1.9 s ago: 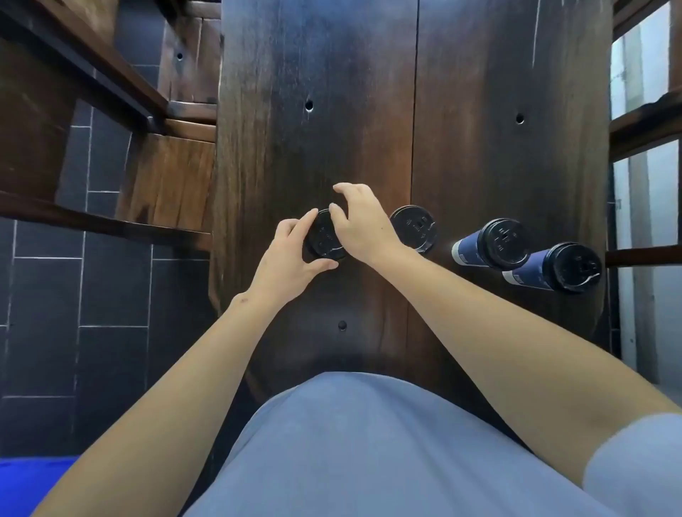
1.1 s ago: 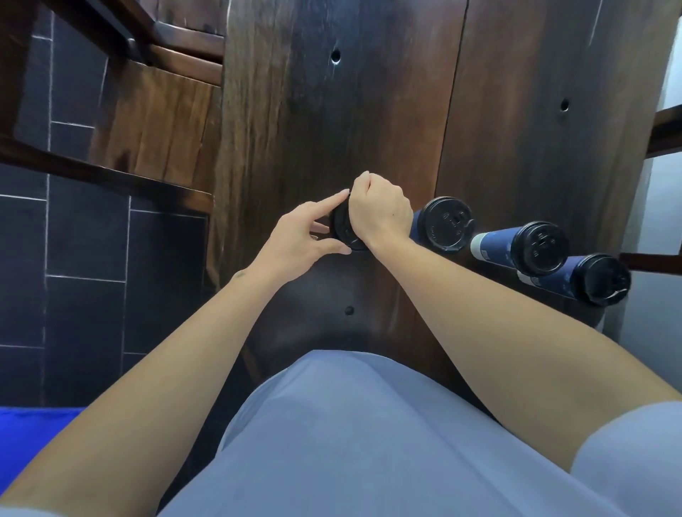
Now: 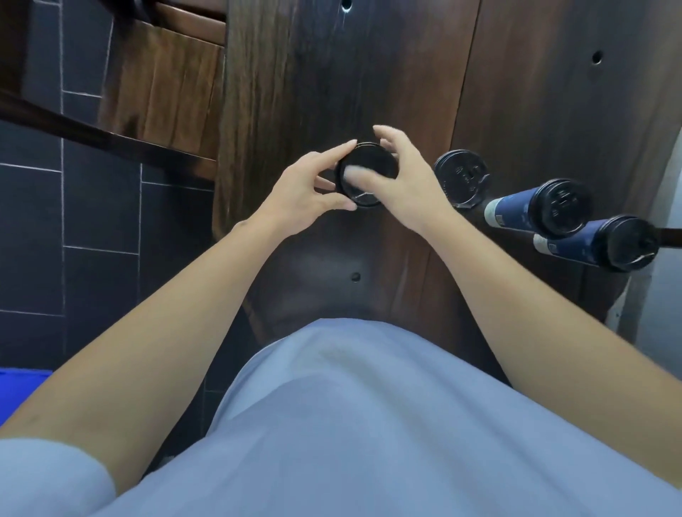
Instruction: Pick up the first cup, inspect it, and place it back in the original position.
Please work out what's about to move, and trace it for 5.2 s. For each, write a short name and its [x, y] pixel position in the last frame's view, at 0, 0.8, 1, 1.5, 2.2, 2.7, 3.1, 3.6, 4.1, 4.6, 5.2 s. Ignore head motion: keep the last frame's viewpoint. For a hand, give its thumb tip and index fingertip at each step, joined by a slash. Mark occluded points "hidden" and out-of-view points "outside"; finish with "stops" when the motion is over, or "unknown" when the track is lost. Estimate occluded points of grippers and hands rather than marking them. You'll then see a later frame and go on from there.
blue paper cup with black lid: [367, 175] [376, 225] [382, 261] [444, 311] [515, 386] [537, 398] [541, 383] [546, 399] [542, 397] [563, 403] [587, 402]
left hand: [350, 206]/[351, 143] [360, 244]/[415, 173] [358, 273]/[427, 210] [384, 355]/[409, 253] [424, 454]/[453, 353] [427, 457]/[470, 376] [431, 445]/[464, 320] [427, 444]/[446, 330] [429, 455]/[458, 343] [438, 469]/[486, 336] [442, 488]/[508, 347]
right hand: [352, 172]/[375, 134] [382, 241]/[391, 126] [386, 270]/[397, 137] [464, 349]/[481, 273] [579, 407]/[599, 324] [608, 420]/[638, 335] [607, 412]/[658, 328] [622, 445]/outside [582, 413]/outside [615, 432]/outside [630, 439]/outside

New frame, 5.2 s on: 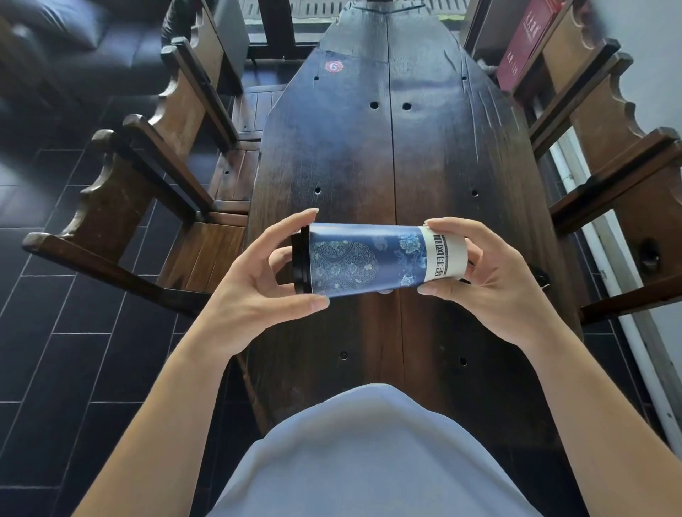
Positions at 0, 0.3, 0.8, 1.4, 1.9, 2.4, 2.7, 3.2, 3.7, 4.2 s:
blue paper cup with black lid: [377, 257] [378, 260] [379, 260] [380, 265] [377, 264] [378, 263] [379, 263] [374, 272] [375, 259] [365, 265]
left hand: [323, 303]/[319, 219] [324, 294]/[323, 226] [322, 300]/[319, 223] [324, 302]/[326, 232] [321, 292]/[321, 225] [324, 279]/[321, 227] [325, 280]/[322, 222] [322, 258]/[317, 204] [360, 219]/[349, 192] [356, 219]/[342, 196]
right hand: [427, 291]/[428, 229] [430, 291]/[432, 227] [431, 288]/[433, 229] [432, 298]/[430, 235] [430, 300]/[425, 237] [427, 299]/[425, 236] [431, 297]/[427, 236] [416, 318]/[410, 261] [352, 337]/[367, 272] [403, 243]/[403, 204]

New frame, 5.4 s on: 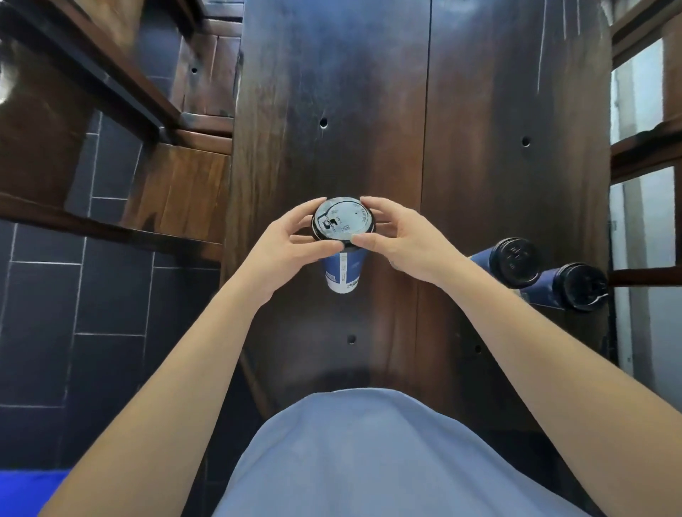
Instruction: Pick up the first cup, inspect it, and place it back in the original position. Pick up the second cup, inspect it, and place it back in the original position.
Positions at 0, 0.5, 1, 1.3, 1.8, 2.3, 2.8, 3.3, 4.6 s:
blue paper cup with black lid: [343, 243] [323, 229] [326, 228] [344, 229] stops
blue paper cup with black lid: [428, 244] [428, 244] [428, 244] [428, 244] [422, 245] [410, 232] [407, 244] [399, 248] [411, 249]
left hand: [339, 241]/[329, 199] [323, 260]/[313, 210] [327, 257]/[311, 202] [361, 242]/[360, 198] [412, 269]/[414, 218] [402, 249]/[397, 206] [406, 273]/[400, 221] [406, 272]/[396, 226] [410, 265]/[400, 223]
right hand: [355, 233]/[359, 198] [336, 254]/[334, 209] [339, 253]/[343, 204] [417, 246]/[425, 214] [422, 274]/[434, 221] [410, 249]/[422, 214] [426, 210]/[422, 214] [425, 199]/[410, 220] [419, 270]/[423, 220]

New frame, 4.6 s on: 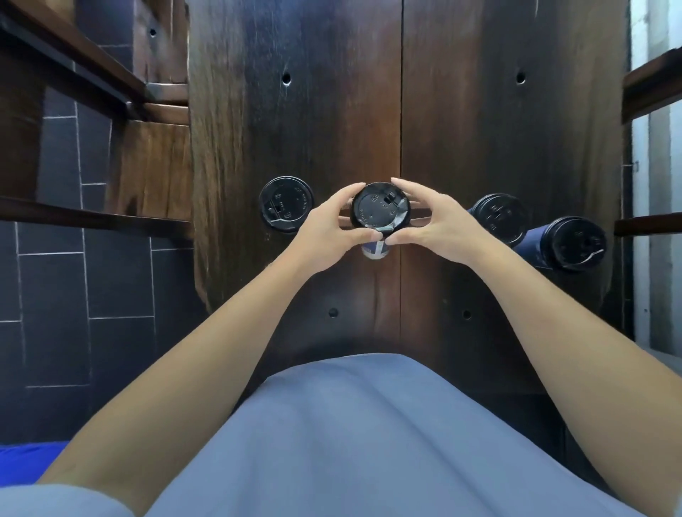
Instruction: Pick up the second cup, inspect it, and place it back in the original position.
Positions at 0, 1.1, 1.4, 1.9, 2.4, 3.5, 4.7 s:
blue paper cup with black lid: [379, 215] [402, 325] [400, 336] [403, 366] [412, 372] [428, 374] [421, 371]
left hand: [377, 234]/[366, 188] [364, 325]/[394, 253] [314, 372]/[313, 268] [316, 424]/[306, 282] [322, 414]/[318, 314] [321, 436]/[310, 335] [315, 422]/[301, 300]
right hand: [386, 239]/[391, 182] [410, 319]/[400, 240] [475, 363]/[478, 272] [502, 388]/[492, 287] [501, 386]/[511, 282] [485, 382]/[518, 270] [502, 370]/[526, 274]

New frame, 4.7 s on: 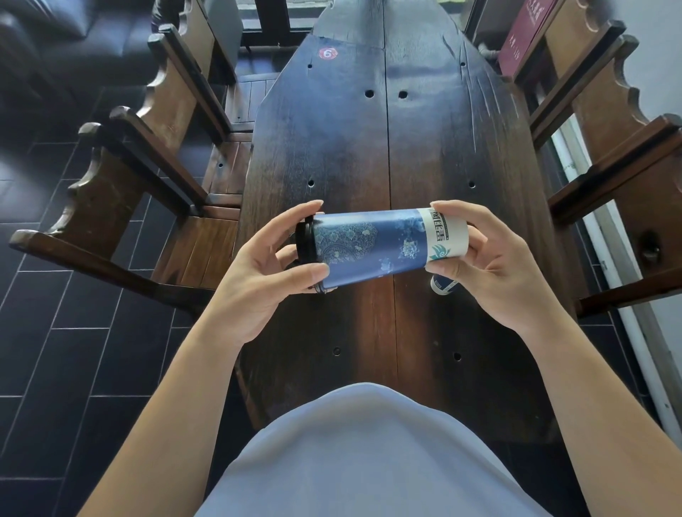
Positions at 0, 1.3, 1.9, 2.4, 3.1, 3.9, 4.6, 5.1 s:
blue paper cup with black lid: [380, 244] [379, 248] [378, 249] [378, 244] [375, 250] [379, 268] [381, 250] [366, 244]
left hand: [325, 274]/[322, 208] [324, 269]/[317, 208] [326, 250]/[309, 199] [324, 256]/[310, 193] [350, 207]/[353, 195] [384, 249]/[367, 219] [378, 271]/[371, 231] [363, 263]/[352, 230]
right hand: [432, 266]/[434, 211] [432, 274]/[432, 213] [429, 275]/[426, 230] [432, 273]/[425, 240] [352, 326]/[374, 262] [395, 242]/[393, 209] [386, 264]/[389, 229] [374, 260]/[372, 226]

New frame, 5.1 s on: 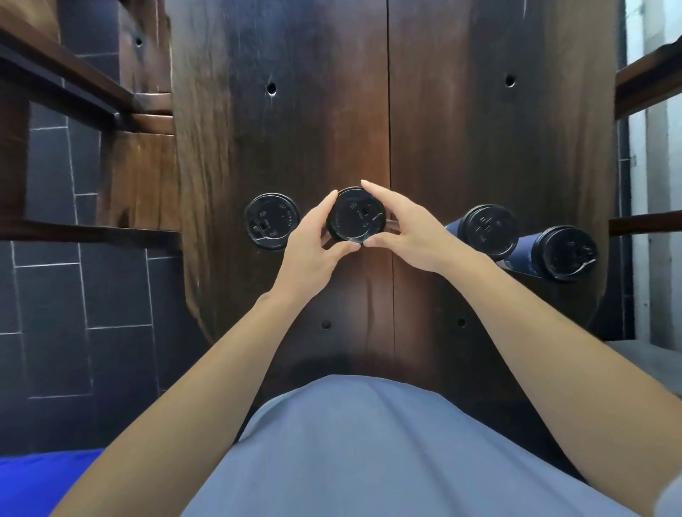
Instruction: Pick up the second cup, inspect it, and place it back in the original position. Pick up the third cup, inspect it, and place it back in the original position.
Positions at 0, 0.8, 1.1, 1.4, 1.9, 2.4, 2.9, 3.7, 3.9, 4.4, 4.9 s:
blue paper cup with black lid: [484, 232] [484, 232] [484, 232] [473, 220] [442, 203] [440, 215] [432, 218] [425, 218] [427, 218] [439, 212] [458, 270]
left hand: [353, 246]/[335, 194] [367, 239]/[348, 183] [440, 245]/[442, 201] [460, 235]/[471, 191] [434, 230]/[431, 189] [438, 241]/[430, 194] [437, 246]/[426, 194] [439, 245]/[425, 192] [439, 248]/[427, 195] [439, 245]/[429, 193] [469, 254]/[450, 218]
right hand: [368, 239]/[364, 185] [381, 231]/[391, 179] [478, 268]/[499, 198] [472, 250]/[482, 188] [443, 233]/[443, 175] [446, 243]/[437, 183] [461, 167]/[449, 196] [451, 165]/[443, 186] [452, 168]/[441, 191] [446, 243]/[452, 186] [477, 254]/[468, 210]

